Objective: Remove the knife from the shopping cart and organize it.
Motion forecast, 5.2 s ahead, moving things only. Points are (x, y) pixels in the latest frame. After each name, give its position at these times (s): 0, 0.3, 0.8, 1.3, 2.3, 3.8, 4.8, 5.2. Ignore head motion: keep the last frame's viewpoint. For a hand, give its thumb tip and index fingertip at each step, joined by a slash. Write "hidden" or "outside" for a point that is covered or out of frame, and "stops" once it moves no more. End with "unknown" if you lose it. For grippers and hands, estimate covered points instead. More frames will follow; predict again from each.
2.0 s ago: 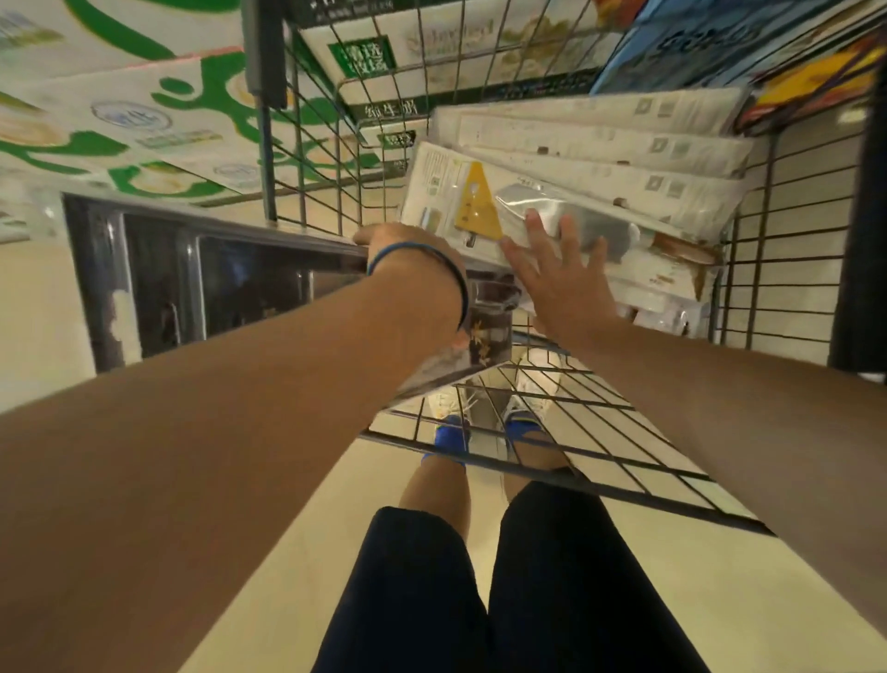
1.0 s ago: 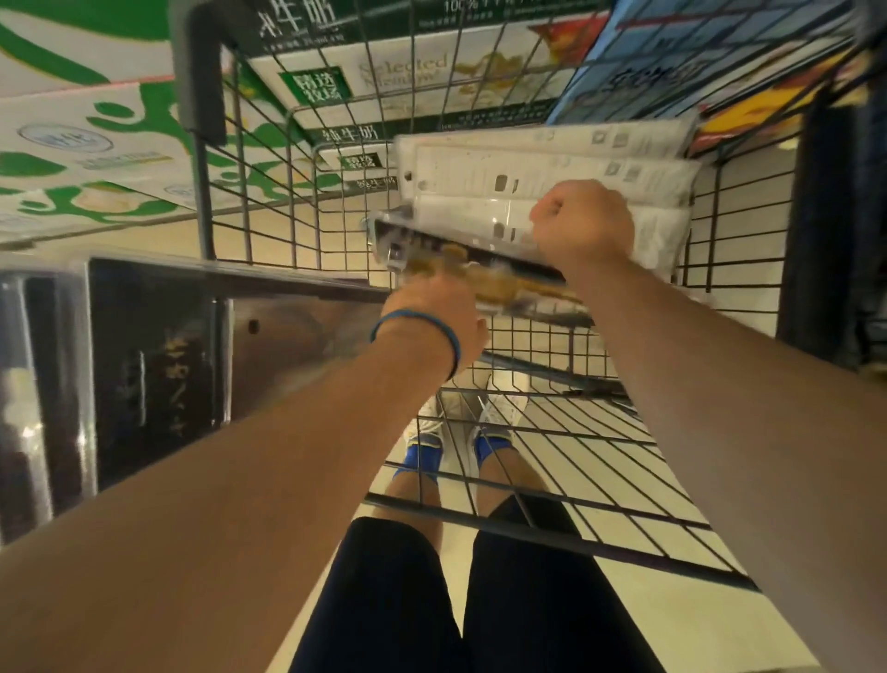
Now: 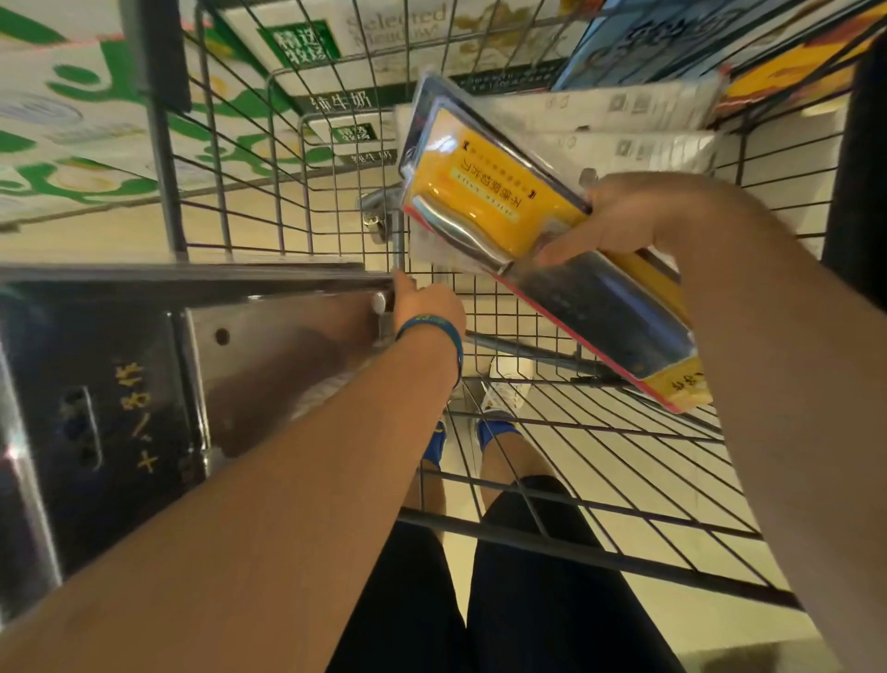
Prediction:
yellow cleaver pack: (547, 257) (539, 261) (519, 284) (465, 263) hidden hidden outside hidden
black cleaver pack with gold seal: (506, 153) (506, 157) (540, 193) (593, 302) stops
left hand: (428, 285)/(436, 314) (464, 229)/(479, 253) (495, 265)/(478, 301) (456, 252)/(447, 287) unknown
right hand: (522, 262)/(555, 248) (513, 255)/(540, 246) (549, 167)/(595, 220) (619, 169)/(646, 147) unknown

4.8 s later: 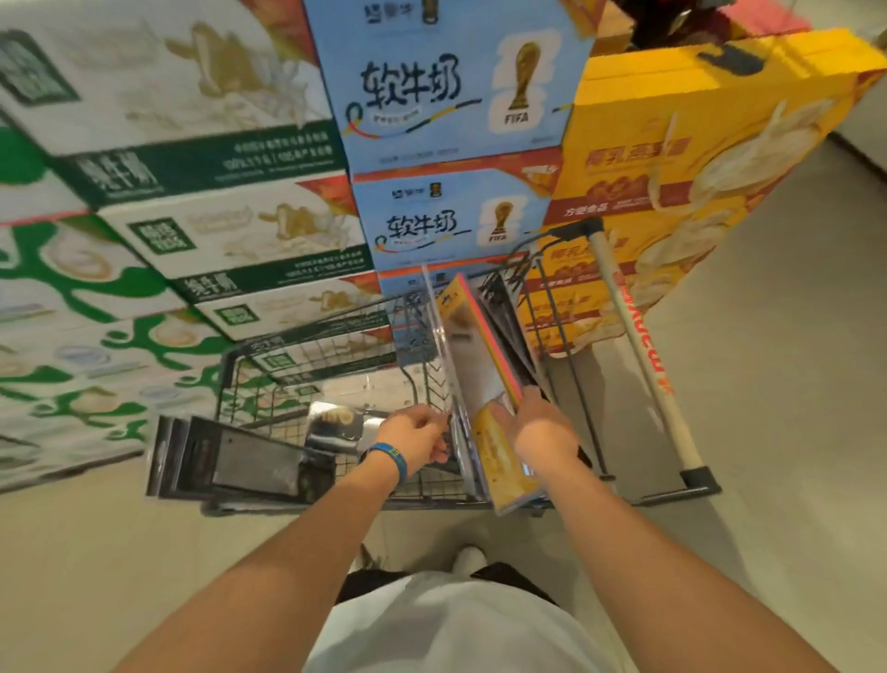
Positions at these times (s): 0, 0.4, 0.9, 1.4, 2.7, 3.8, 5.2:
yellow cleaver pack: (488, 389) (472, 367) (468, 421) stops
black cleaver pack with gold seal: (358, 427) (358, 427) (358, 427) (370, 429) (359, 295) (557, 337) (411, 321)
left hand: (438, 418)/(443, 435) (384, 445)/(391, 456) (303, 460)/(307, 467) (340, 467)/(344, 471) (313, 354)/(351, 376) (403, 354)/(386, 350) (331, 437)/(334, 444)
right hand: (495, 397)/(524, 402) (483, 392)/(505, 401) (318, 422)/(320, 425) (368, 436)/(371, 404) (348, 319)/(366, 311) (598, 332)/(594, 375) (398, 318)/(408, 316)

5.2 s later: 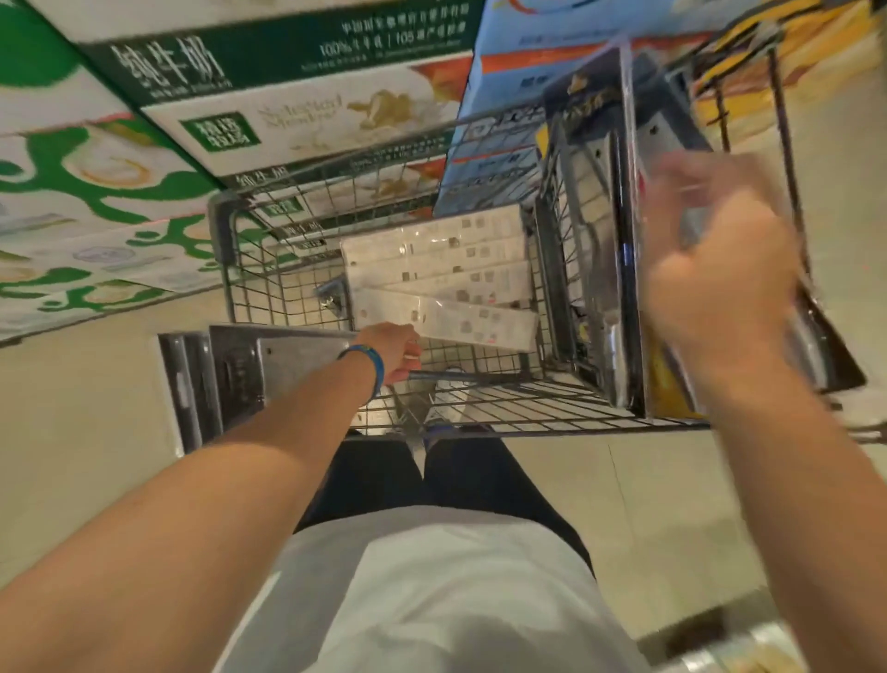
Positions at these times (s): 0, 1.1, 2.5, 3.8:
bunch of white and yellow knife packs: (441, 278) (443, 271) (439, 261) (415, 275)
left hand: (410, 330)/(419, 341) (415, 325)/(424, 327) (414, 281)/(420, 282) (376, 266)/(400, 269)
right hand: (660, 173)/(658, 165) (440, 314)/(417, 247) (410, 295)/(405, 224) (399, 290)/(388, 268)

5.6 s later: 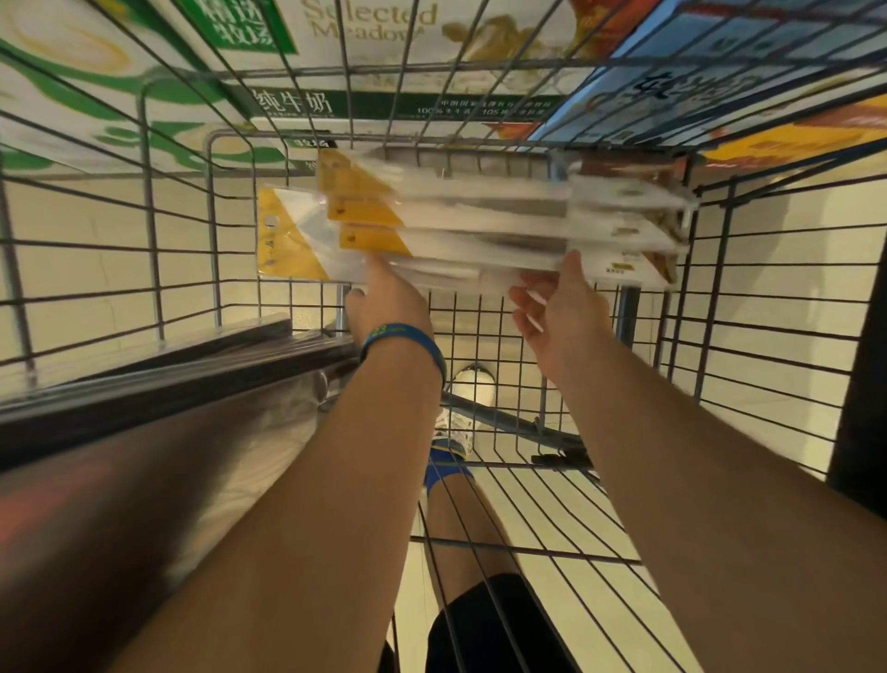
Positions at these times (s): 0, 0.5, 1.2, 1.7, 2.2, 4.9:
bunch of white and yellow knife packs: (485, 226) (488, 222) (498, 225) (480, 215) (449, 233) (497, 289)
left hand: (369, 273)/(388, 289) (401, 281)/(413, 284) (412, 235)/(427, 283) (429, 248)/(427, 280) (439, 253)/(427, 285) (415, 342)/(429, 365)
right hand: (566, 251)/(532, 268) (565, 263)/(528, 290) (575, 256)/(530, 281) (516, 221)/(541, 140) (459, 227)/(450, 170) (485, 387)/(465, 389)

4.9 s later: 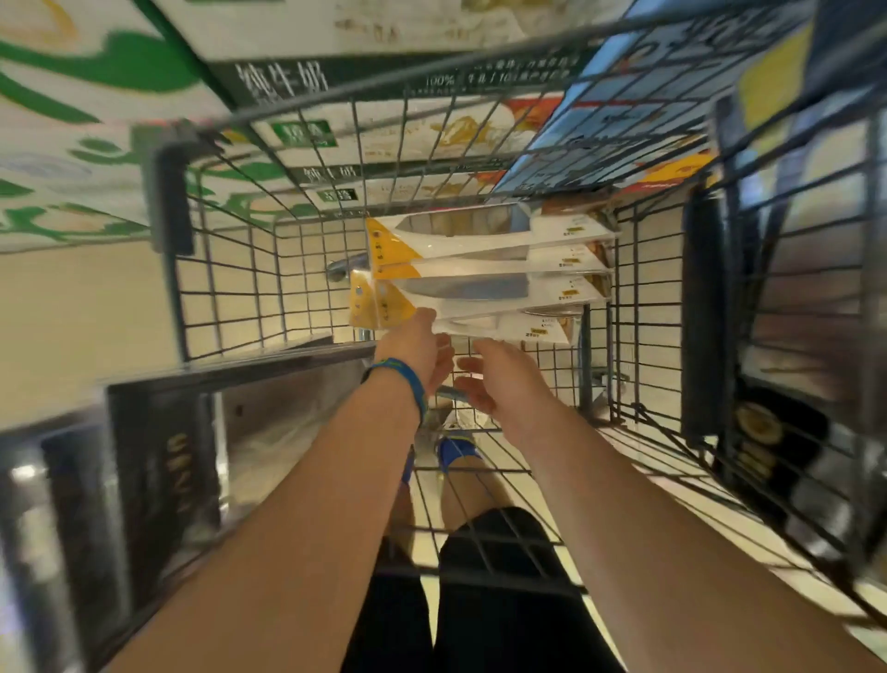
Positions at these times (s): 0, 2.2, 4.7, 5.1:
yellow cleaver pack: hidden outside outside (531, 507)
left hand: (429, 318)/(439, 331) (868, 368)/(800, 388) (851, 401)/(731, 385) (495, 391)/(486, 391)
right hand: (478, 349)/(465, 351) outside unknown

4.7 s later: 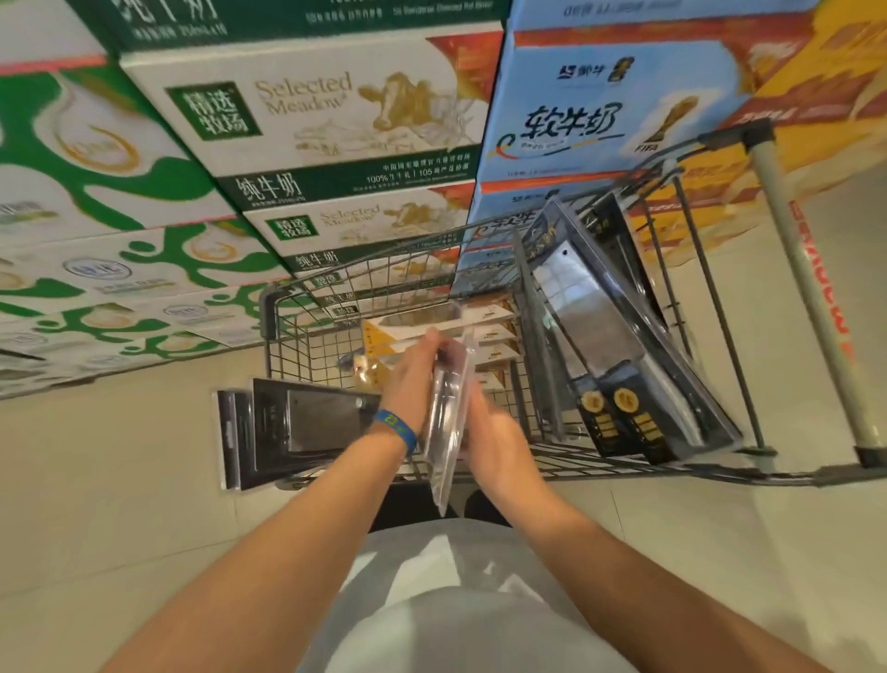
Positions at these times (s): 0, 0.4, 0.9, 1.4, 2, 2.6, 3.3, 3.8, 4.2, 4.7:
yellow cleaver pack: (450, 416) (437, 439) (440, 423) (471, 403) (466, 429) (456, 437) (459, 435) (464, 439) (462, 436) (451, 441)
black cleaver pack with gold seal: (603, 333) (603, 333) (603, 333) (603, 333) (583, 351) (585, 354) (570, 347) (593, 342) (665, 273) outside
left hand: (440, 328)/(460, 344) (420, 389)/(424, 399) (454, 400)/(433, 383) (482, 411)/(474, 384) (451, 414)/(438, 385) (438, 426)/(426, 391) (440, 427)/(427, 392) (444, 426)/(429, 395) (446, 418)/(426, 388) (429, 422)/(418, 392)
right hand: (471, 373)/(430, 404) (434, 396)/(431, 395) (429, 432)/(434, 395) (518, 378)/(499, 355) (559, 308)/(569, 275) (574, 313)/(587, 279) (571, 314)/(588, 274) (590, 317)/(624, 321) (642, 280)/(661, 301) (776, 114)/(796, 176)

